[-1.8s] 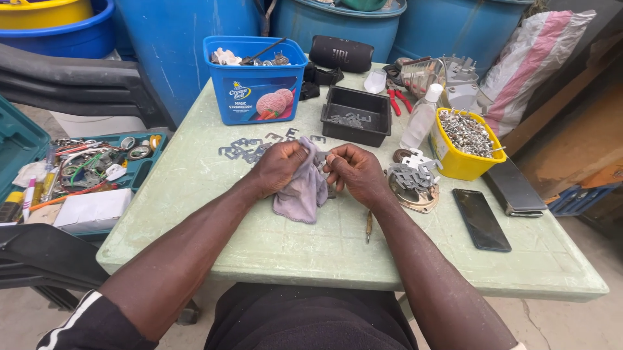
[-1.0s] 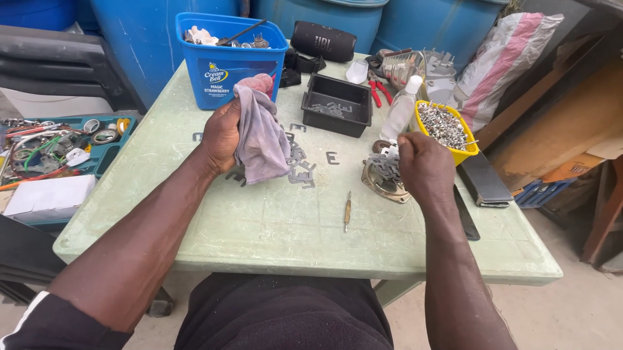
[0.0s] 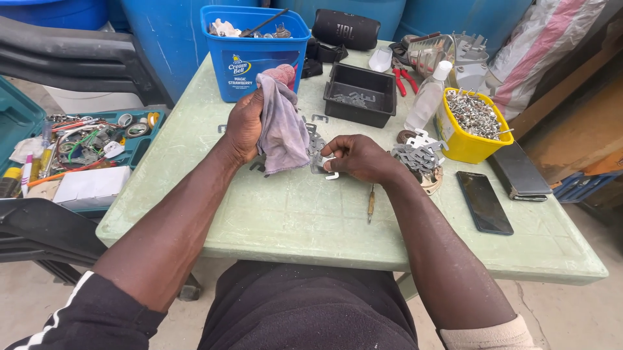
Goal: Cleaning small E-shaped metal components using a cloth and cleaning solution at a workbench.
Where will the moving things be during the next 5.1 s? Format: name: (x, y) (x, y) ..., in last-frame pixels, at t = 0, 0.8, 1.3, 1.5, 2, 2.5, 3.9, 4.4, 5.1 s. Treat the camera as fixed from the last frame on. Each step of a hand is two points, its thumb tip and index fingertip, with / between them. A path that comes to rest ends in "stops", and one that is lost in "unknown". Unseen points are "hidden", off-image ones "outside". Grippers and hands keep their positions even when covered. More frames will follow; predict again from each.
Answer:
lilac cloth: (282, 128) (287, 137) (291, 140) (291, 140) (292, 143) (293, 147) (298, 158) (303, 157) (303, 159)
E-shaped metal plate: (330, 168) (327, 135) (329, 140) (327, 137) (337, 134) (321, 125) (319, 122) (328, 124) (319, 122)
left hand: (263, 80)/(285, 94) (277, 87)/(296, 103) (285, 95)/(299, 111) (287, 95)/(300, 111) (292, 97)/(303, 111) (298, 104)/(309, 113) (319, 132)/(318, 128) (303, 136)/(315, 131) (315, 125)/(308, 134)
right hand: (327, 169)/(323, 157) (329, 140)/(328, 127) (330, 130)/(329, 125) (328, 134)/(333, 127) (327, 133)/(337, 129) (329, 132)/(327, 127) (327, 128)/(325, 119) (339, 127)/(333, 118) (323, 127)/(320, 117)

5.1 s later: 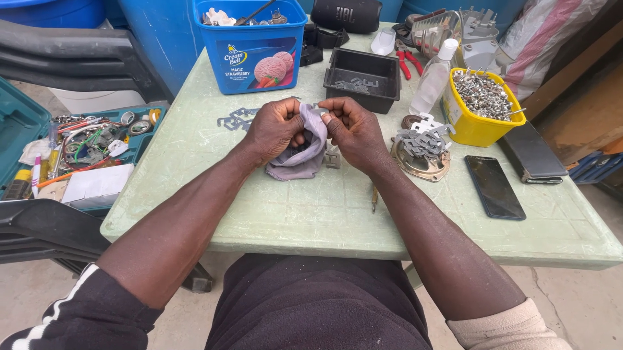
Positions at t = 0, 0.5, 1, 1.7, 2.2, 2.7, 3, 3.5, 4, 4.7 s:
E-shaped metal plate: (319, 111) (320, 114) (323, 117) (324, 120) (327, 117) (324, 113) (326, 114) (321, 125) (318, 122) (329, 123)
left hand: (315, 114)/(309, 124) (315, 111)/(314, 120) (315, 110)/(313, 125) (315, 112)/(316, 129) (316, 114)/(324, 122) (321, 118)/(315, 128) (324, 123)/(320, 132) (315, 117)/(311, 129) (316, 110)/(308, 115) (319, 114)/(320, 120)
right hand: (324, 116)/(320, 106) (326, 116)/(324, 114) (325, 122)/(323, 119) (329, 124)/(327, 121) (332, 121)/(329, 113) (330, 119)/(326, 106) (331, 120)/(328, 107) (325, 128)/(326, 123) (315, 128)/(319, 129) (339, 123)/(340, 120)

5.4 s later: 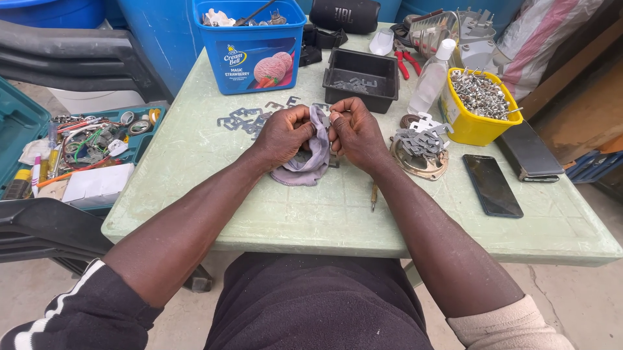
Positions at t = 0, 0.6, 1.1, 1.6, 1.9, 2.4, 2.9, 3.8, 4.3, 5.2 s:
left hand: (321, 123)/(322, 128) (314, 119)/(319, 122) (314, 115)/(315, 124) (323, 127)/(312, 130) (312, 111)/(308, 131) (308, 110)/(306, 129) (322, 119)/(313, 134) (318, 113)/(313, 129) (324, 121)/(320, 131) (311, 108)/(317, 123)

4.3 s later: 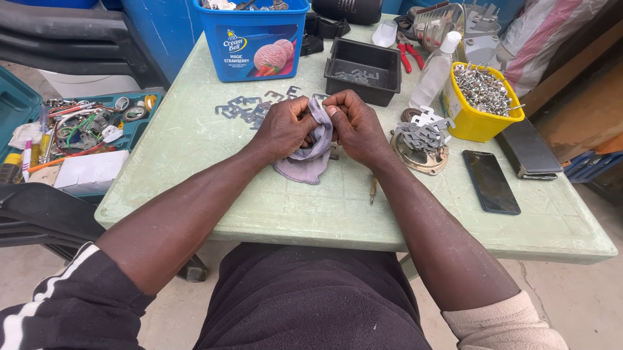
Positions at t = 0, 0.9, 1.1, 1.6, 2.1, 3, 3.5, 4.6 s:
lilac cloth: (311, 149) (308, 144) (309, 146) (309, 148) (310, 147) (302, 134) (305, 140) (309, 146)
left hand: (326, 112)/(321, 122) (312, 98)/(317, 115) (321, 110)/(317, 117) (320, 113)/(313, 123) (317, 109)/(317, 118) (296, 88)/(310, 92) (305, 103)/(313, 108) (321, 114)/(319, 122)
right hand: (331, 108)/(324, 105) (338, 101)/(335, 96) (333, 104)/(331, 100) (327, 112)/(326, 108) (331, 110)/(328, 107) (333, 114)/(331, 97) (325, 112)/(325, 102) (326, 108)/(325, 104)

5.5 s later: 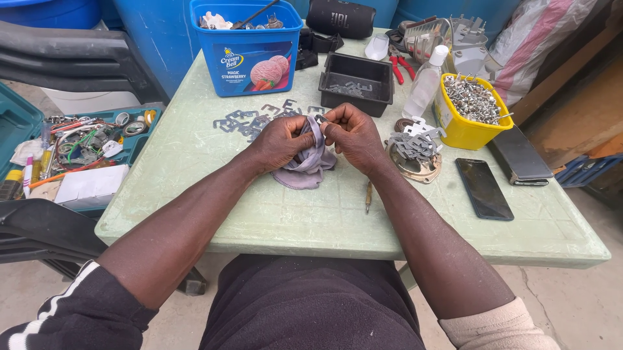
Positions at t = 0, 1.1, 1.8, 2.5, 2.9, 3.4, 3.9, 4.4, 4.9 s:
E-shaped metal plate: (319, 121) (308, 129) (313, 123) (312, 129) (319, 124) (327, 117) (318, 115) (318, 125) (320, 116)
left hand: (321, 134)/(313, 141) (308, 124)/(311, 119) (305, 122)/(310, 115) (308, 126)/(312, 113) (306, 123)/(309, 121) (296, 110)/(309, 119) (315, 126)/(309, 133) (303, 115)/(309, 124) (309, 126)/(319, 127)
right hand: (323, 127)/(323, 120) (311, 133)/(312, 127) (321, 127)/(323, 123) (320, 129)/(323, 125) (324, 126)/(324, 120) (334, 119)/(330, 106) (325, 123)/(323, 112) (322, 127)/(320, 119) (330, 120)/(327, 111)

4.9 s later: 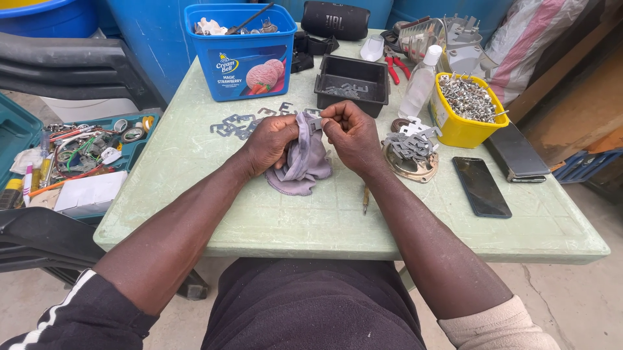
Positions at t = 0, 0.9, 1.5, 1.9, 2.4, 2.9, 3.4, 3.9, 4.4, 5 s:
E-shaped metal plate: (314, 119) (315, 123) (316, 128) (315, 135) (313, 135) (316, 132) (318, 135) (317, 129) stops
left hand: (304, 128)/(314, 129) (310, 124)/(308, 131) (313, 125)/(314, 134) (315, 135)/(307, 140) (312, 138)/(300, 140) (307, 125)/(305, 144) (315, 127)/(312, 146) (314, 128)/(314, 134) (302, 114)/(300, 135) (309, 124)/(304, 137)
right hand: (325, 122)/(322, 113) (321, 125)/(318, 118) (319, 123)/(315, 119) (317, 127)/(312, 124) (315, 129)/(311, 126) (324, 134)/(310, 123) (329, 135)/(312, 124) (327, 135)/(311, 117) (324, 138)/(309, 123) (319, 128)/(313, 117)

